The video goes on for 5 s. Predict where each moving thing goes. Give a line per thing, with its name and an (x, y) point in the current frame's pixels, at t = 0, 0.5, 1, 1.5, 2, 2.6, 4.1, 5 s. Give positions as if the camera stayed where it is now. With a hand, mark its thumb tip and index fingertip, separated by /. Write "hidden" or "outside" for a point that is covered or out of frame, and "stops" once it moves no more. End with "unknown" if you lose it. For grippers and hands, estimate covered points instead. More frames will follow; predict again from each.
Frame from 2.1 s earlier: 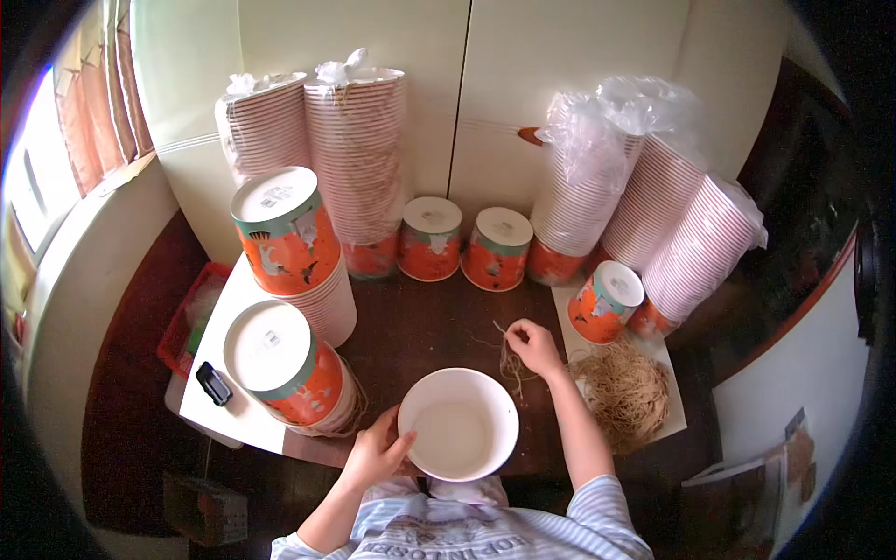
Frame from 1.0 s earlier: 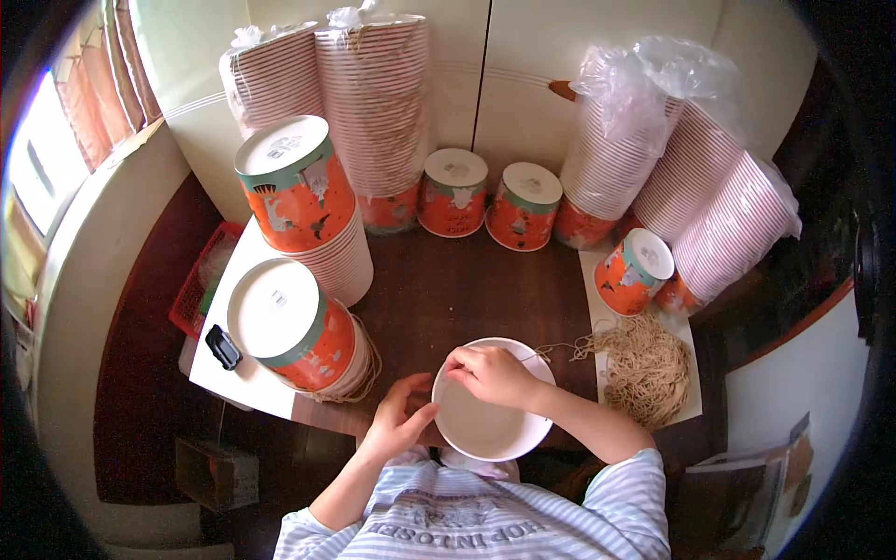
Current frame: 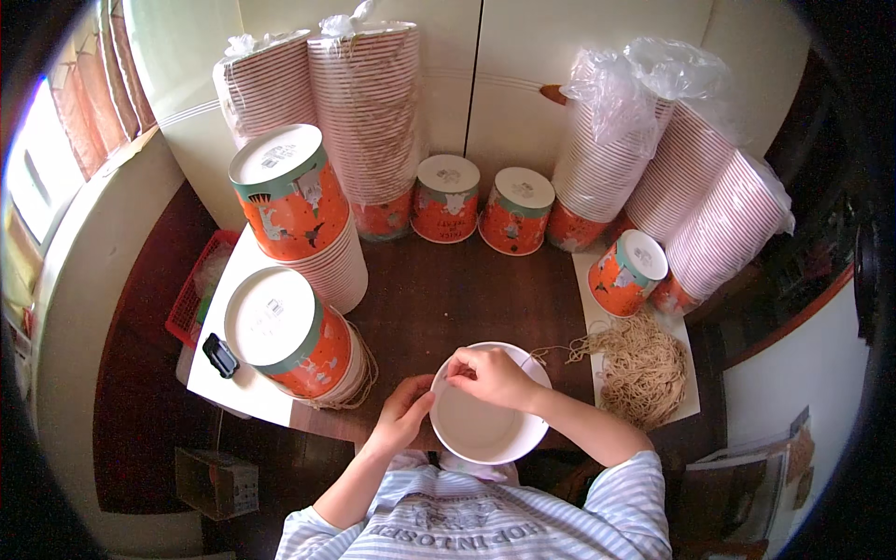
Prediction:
length of jute twine: (525, 360) (526, 360) (524, 362) (523, 363) (519, 361) (502, 355) (457, 375) (441, 375)
right hand: (451, 377)/(453, 371) (451, 375)/(452, 371) (451, 377)/(451, 373) (449, 382)/(449, 377) (443, 385)/(440, 379) (547, 328)/(546, 317) (470, 387)/(457, 377) (455, 388)/(452, 383)

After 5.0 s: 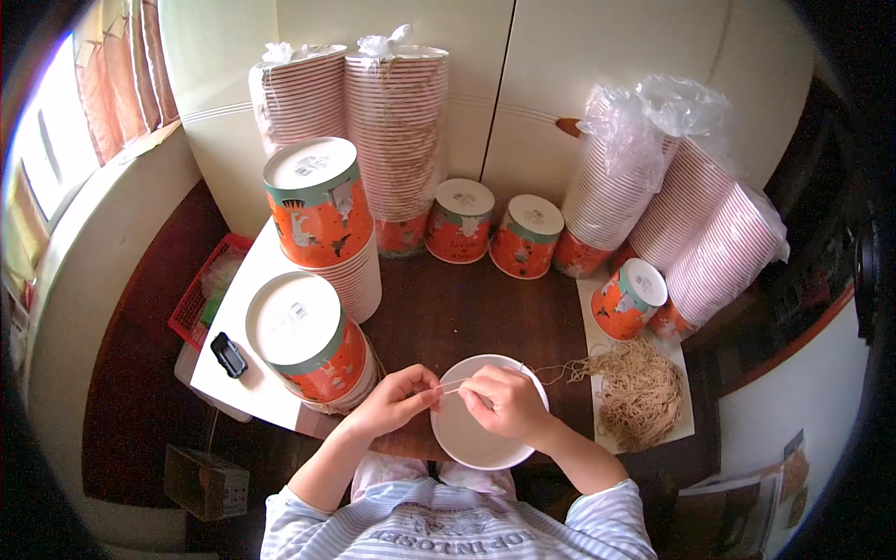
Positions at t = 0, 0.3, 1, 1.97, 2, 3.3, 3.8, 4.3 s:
length of jute twine: (454, 385) (497, 392) (437, 375) (436, 371) (435, 371) (434, 375) (435, 380) (445, 392)
left hand: (438, 392)/(440, 392) (432, 389)/(432, 389) (430, 389)/(427, 388) (422, 402)/(422, 394) (424, 402)/(424, 394) (425, 398)/(423, 391) (424, 396)/(425, 391) (425, 396)/(423, 373)
right hand: (466, 397)/(464, 393) (442, 439)/(446, 434) (437, 400)/(439, 384) (439, 392)/(445, 385) (439, 392)/(445, 385) (438, 395)/(442, 389) (442, 396)/(441, 383) (442, 404)/(437, 390)

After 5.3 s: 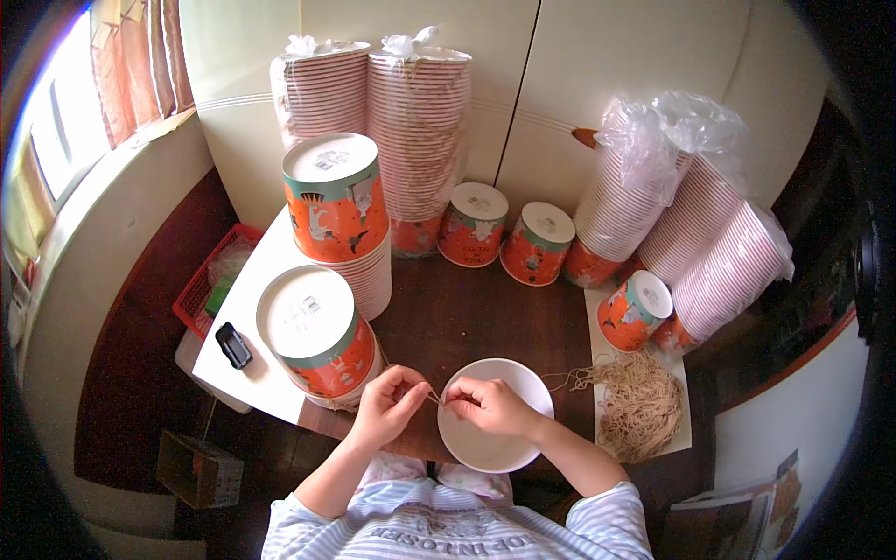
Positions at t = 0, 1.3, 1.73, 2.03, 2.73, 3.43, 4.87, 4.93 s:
paper bucket with white interior: (496, 416) (496, 416) (492, 421) (490, 422) (500, 383) (500, 380) (503, 367) (503, 367)
length of jute twine: (437, 399) (423, 451) (429, 450) (429, 448) (471, 451) (468, 455) (538, 459) (551, 455)
left hand: (423, 387)/(424, 386) (387, 403)/(392, 400) (417, 452)/(423, 450) (424, 466)/(430, 466) (454, 446)/(460, 449) (470, 433)/(476, 432) (451, 401)/(459, 392) (459, 419)/(468, 409)
right hand: (450, 405)/(447, 401) (420, 500)/(413, 485) (423, 493)/(417, 489) (423, 490)/(411, 484) (499, 477)/(491, 479) (467, 501)/(465, 502) (621, 486)/(606, 493) (651, 471)/(636, 481)

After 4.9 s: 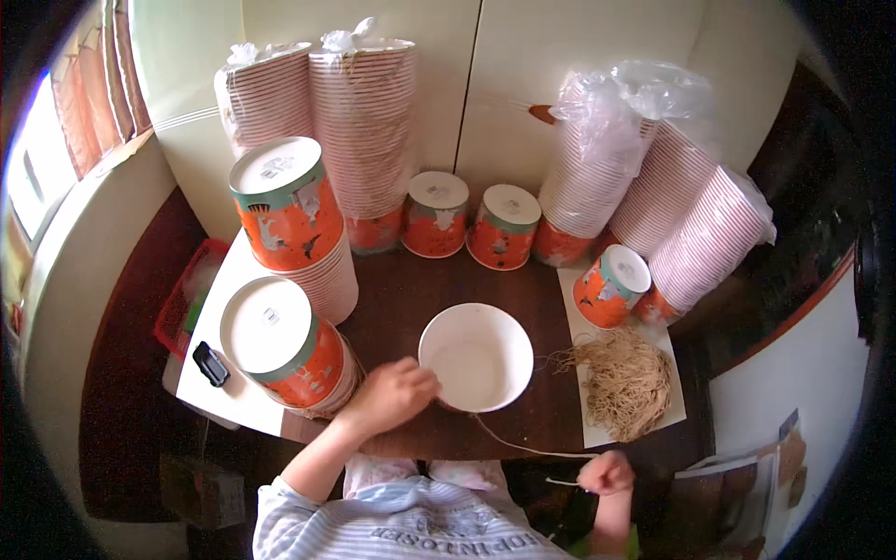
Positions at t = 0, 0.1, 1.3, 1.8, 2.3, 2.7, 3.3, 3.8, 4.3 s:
paper bucket with white interior: (476, 357) (476, 357) (495, 398) stops
length of jute twine: (525, 448) (537, 444) (493, 373) (530, 367) stops
left hand: (427, 398)/(434, 388) (437, 416)/(445, 405) (459, 402)/(457, 395) (443, 384)/(435, 378) (439, 374)/(446, 396) (435, 377)/(439, 397) (437, 389)/(433, 385) (435, 380)/(440, 369) (435, 380)/(441, 370)
right hand: (614, 470)/(599, 477) (643, 452)/(629, 463) (479, 384)/(472, 371) (455, 379)/(456, 374) (454, 384)/(454, 378) (453, 386)/(452, 382) (449, 382)/(450, 376) (456, 373)/(454, 372) (453, 371)/(453, 371)

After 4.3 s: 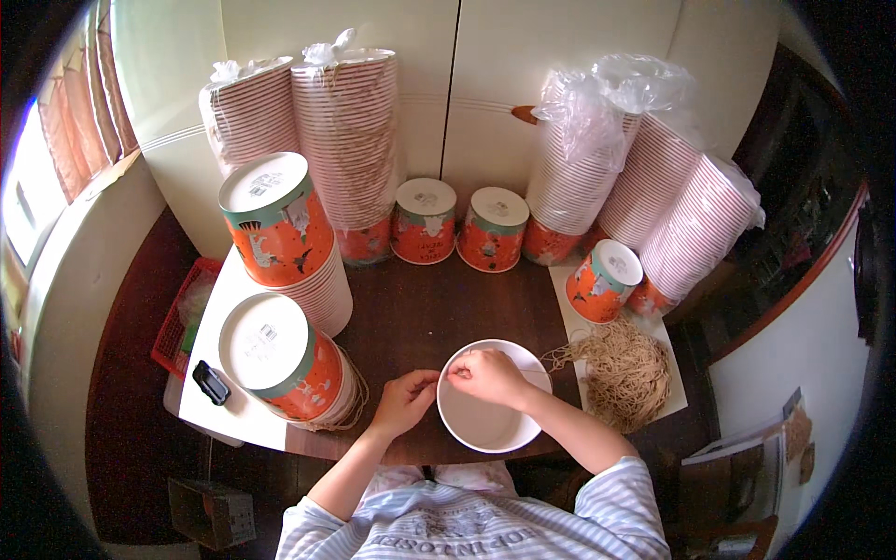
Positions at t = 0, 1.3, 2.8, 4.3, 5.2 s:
paper bucket with white interior: (494, 396) (494, 396) (481, 387) stops
length of jute twine: (529, 371) (528, 371) (475, 373) (473, 384) (447, 397)
left hand: (434, 385)/(439, 375) (434, 386)/(436, 375) (401, 377)/(407, 374) (425, 399)/(420, 389) (403, 397)/(394, 387)
right hand: (451, 376)/(450, 376) (445, 383)/(445, 379) (449, 446)/(438, 389) (425, 434)/(432, 416) (431, 399)/(432, 385)

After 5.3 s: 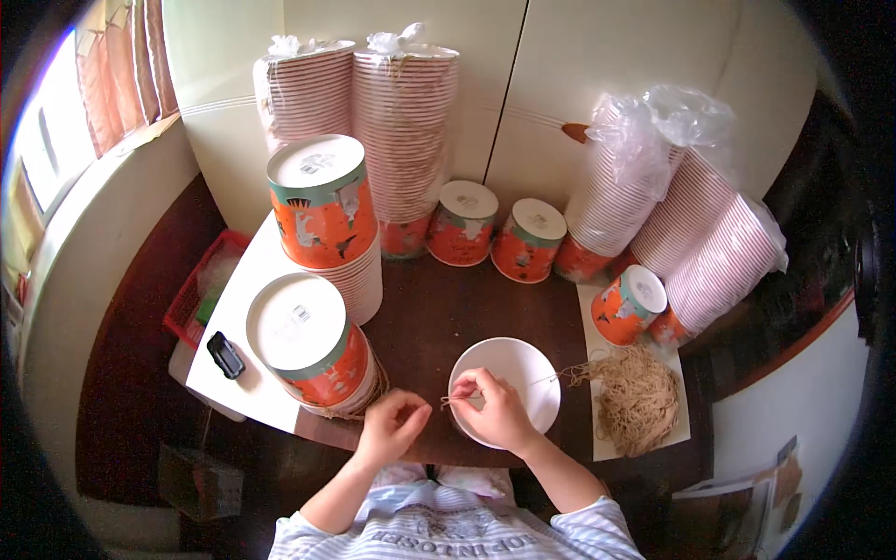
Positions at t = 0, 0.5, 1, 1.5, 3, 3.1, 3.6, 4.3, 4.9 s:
length of jute twine: (469, 398) (458, 400) (462, 400) (464, 400) (453, 402) (453, 402) (454, 402) (443, 399) (448, 398)
left hand: (428, 410)/(424, 405) (435, 410)/(439, 398) (445, 404)/(443, 391) (448, 395)/(442, 387) (448, 405)/(438, 387) (447, 405)/(439, 386) (448, 409)/(446, 399) (422, 379)/(418, 382) (423, 384)/(421, 381)
right hand: (454, 399)/(461, 385) (451, 405)/(460, 388) (453, 402)/(460, 386) (454, 401)/(462, 386) (458, 400)/(456, 393) (459, 398)/(457, 393) (462, 392)/(460, 392) (461, 402)/(460, 402) (462, 403)/(462, 404)

